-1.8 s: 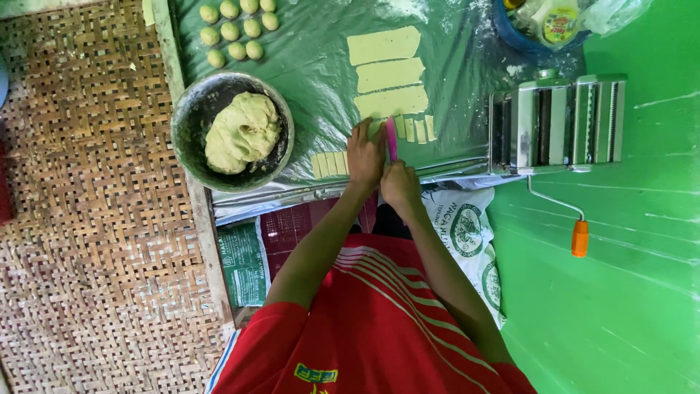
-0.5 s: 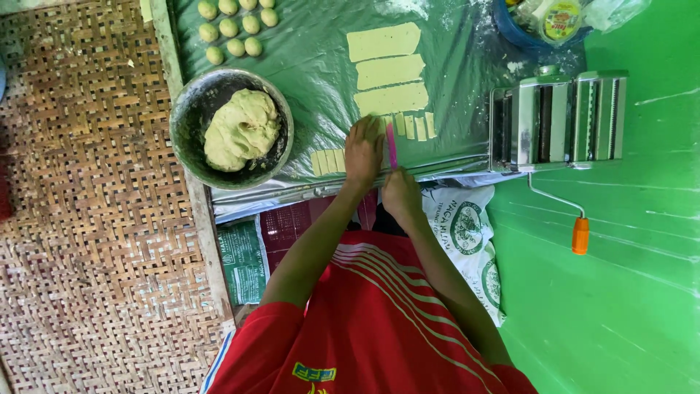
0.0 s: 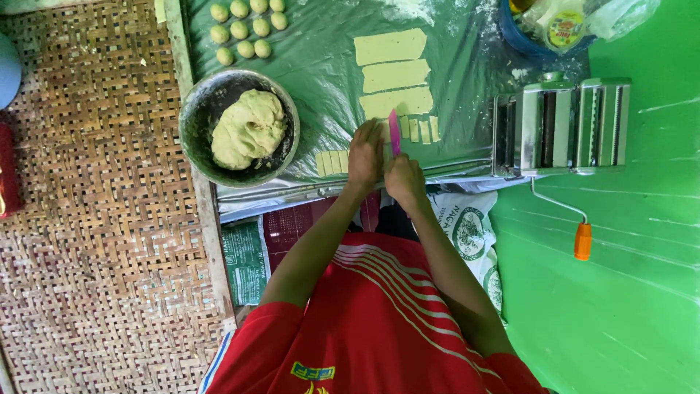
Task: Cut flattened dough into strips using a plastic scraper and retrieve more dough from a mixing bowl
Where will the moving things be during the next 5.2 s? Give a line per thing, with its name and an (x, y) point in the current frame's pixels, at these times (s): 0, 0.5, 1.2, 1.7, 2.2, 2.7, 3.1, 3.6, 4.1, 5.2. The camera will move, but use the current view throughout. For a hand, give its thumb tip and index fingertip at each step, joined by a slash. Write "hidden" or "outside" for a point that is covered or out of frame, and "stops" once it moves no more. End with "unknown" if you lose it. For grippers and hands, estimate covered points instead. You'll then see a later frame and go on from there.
pink plastic scraper: (395, 138) (390, 139) (388, 135) (390, 148) (393, 158) (389, 137) (384, 139) (381, 140) (388, 157) (383, 140)
left hand: (383, 140)/(382, 125) (379, 136)/(381, 123) (376, 136)/(381, 124) (377, 136)/(380, 124) (376, 137)/(380, 124) (372, 136)/(374, 127) (371, 135)/(373, 125) (371, 134)/(374, 126) (372, 136)/(372, 125) (362, 135)/(363, 129)
right hand: (393, 162)/(395, 169) (388, 163)/(389, 170) (385, 159)/(385, 173) (388, 172)/(390, 185) (392, 184)/(394, 202) (385, 165)/(386, 178) (383, 164)/(386, 173) (379, 166)/(382, 182) (386, 180)/(389, 197) (383, 166)/(385, 183)

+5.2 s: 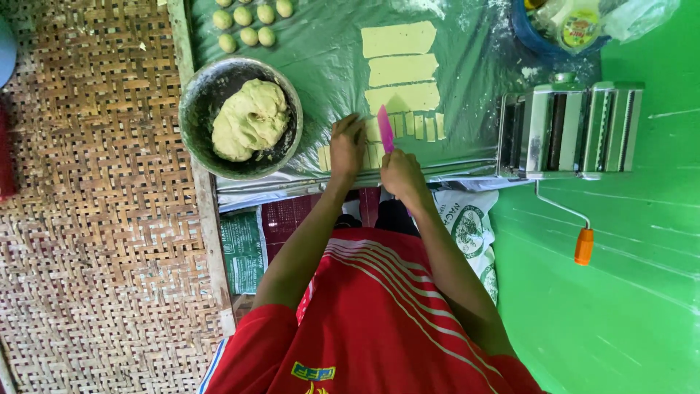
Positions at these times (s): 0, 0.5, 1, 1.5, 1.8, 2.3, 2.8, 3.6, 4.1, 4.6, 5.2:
pink plastic scraper: (386, 135) (378, 134) (378, 139) (384, 156) (383, 146) (377, 137) (402, 149) (413, 148) (412, 150) (453, 132) (448, 103)
left hand: (364, 128)/(365, 122) (367, 130)/(369, 120) (368, 128)/(368, 120) (367, 130)/(368, 122) (364, 131)/(365, 118) (365, 129)/(364, 120) (367, 126)/(362, 123) (367, 126)/(360, 111) (366, 128)/(363, 112) (371, 135)/(360, 117) (425, 106)/(427, 92)
right hand: (385, 161)/(386, 178) (379, 155)/(379, 170) (378, 164)/(379, 183) (385, 183)/(387, 198) (383, 173)/(384, 189) (378, 164)/(378, 181) (399, 172)/(400, 187) (413, 169)/(409, 183) (412, 172)/(408, 188) (451, 150)/(448, 164) (448, 128)/(444, 139)

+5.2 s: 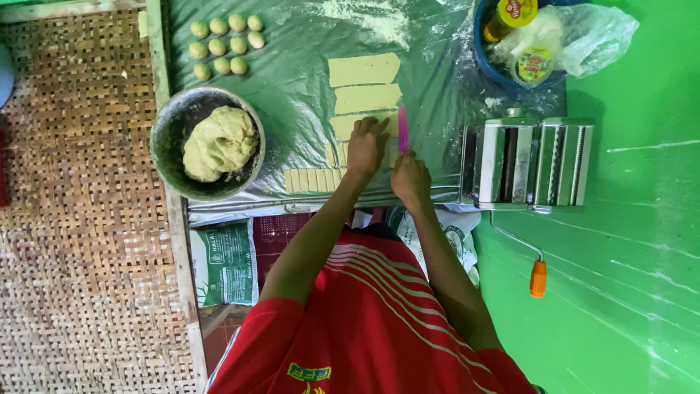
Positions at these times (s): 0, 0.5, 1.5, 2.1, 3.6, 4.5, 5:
pink plastic scraper: (402, 134) (401, 134) (433, 142) (451, 135) (330, 127) (321, 130) (385, 147)
left hand: (385, 134)/(387, 120) (397, 131)/(396, 117) (409, 138)/(408, 124) (421, 138)/(425, 137) (222, 138)/(172, 113) (226, 137)/(204, 117) (231, 138)/(210, 117)
right hand: (401, 158)/(401, 167) (399, 158)/(400, 166) (428, 158)/(422, 172) (429, 152)/(429, 163) (320, 149)/(321, 162) (317, 146)/(310, 162) (381, 164)/(385, 171)

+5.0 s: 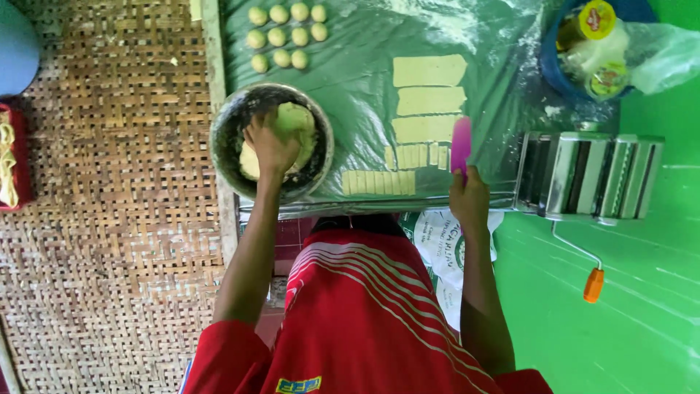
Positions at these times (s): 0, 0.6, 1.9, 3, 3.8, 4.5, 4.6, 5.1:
left hand: (297, 135)/(276, 113) (446, 139)/(449, 124) (454, 135)/(453, 120) (446, 140)/(448, 123) stops
right hand: (457, 170)/(456, 176) (462, 168)/(463, 168) (466, 175)/(464, 184) (465, 162)/(461, 171) (457, 165)/(456, 169) (456, 168)/(456, 175) (459, 172)/(457, 180) (467, 179)/(464, 191)

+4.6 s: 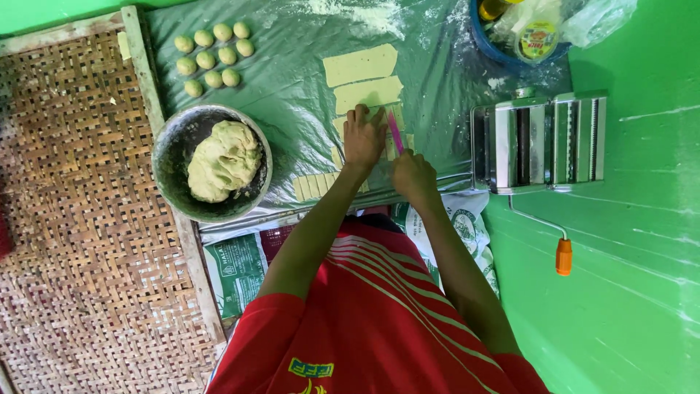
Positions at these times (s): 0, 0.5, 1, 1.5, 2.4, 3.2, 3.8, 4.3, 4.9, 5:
pink plastic scraper: (396, 137) (402, 144) (391, 121) (387, 123) (388, 131) (392, 141) (386, 120) (382, 123) (380, 129) (381, 132)
left hand: (385, 128)/(382, 113) (386, 127)/(383, 111) (384, 127)/(383, 111) (375, 124)/(376, 110) (376, 123)/(378, 110) (375, 125)/(376, 110) (374, 120)/(374, 111) stops
right hand: (398, 158)/(402, 167) (407, 165)/(409, 177) (392, 146)/(398, 153) (392, 143)/(394, 151) (388, 152)/(393, 163) (395, 164)/(401, 171) (387, 143)/(392, 150) (384, 144)/(389, 153) (382, 148)/(386, 159) (382, 152)/(386, 163)

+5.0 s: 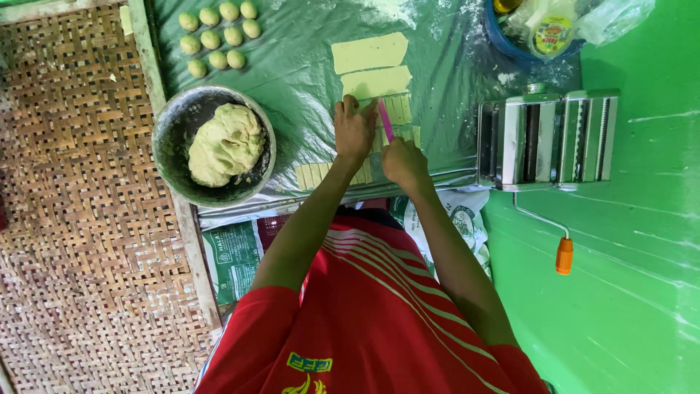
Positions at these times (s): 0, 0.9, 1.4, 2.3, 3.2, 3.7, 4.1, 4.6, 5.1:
pink plastic scraper: (386, 125) (388, 137) (387, 122) (389, 134) (377, 118) (375, 118) (374, 116) (379, 133) (381, 142)
right hand: (387, 145)/(390, 157) (387, 161)/(392, 173) (382, 153)/(388, 165) (389, 159)/(393, 169) (374, 148)/(381, 152) (374, 146)/(379, 150) (370, 144)/(375, 153) (380, 157)/(383, 170) (384, 162)/(388, 177)

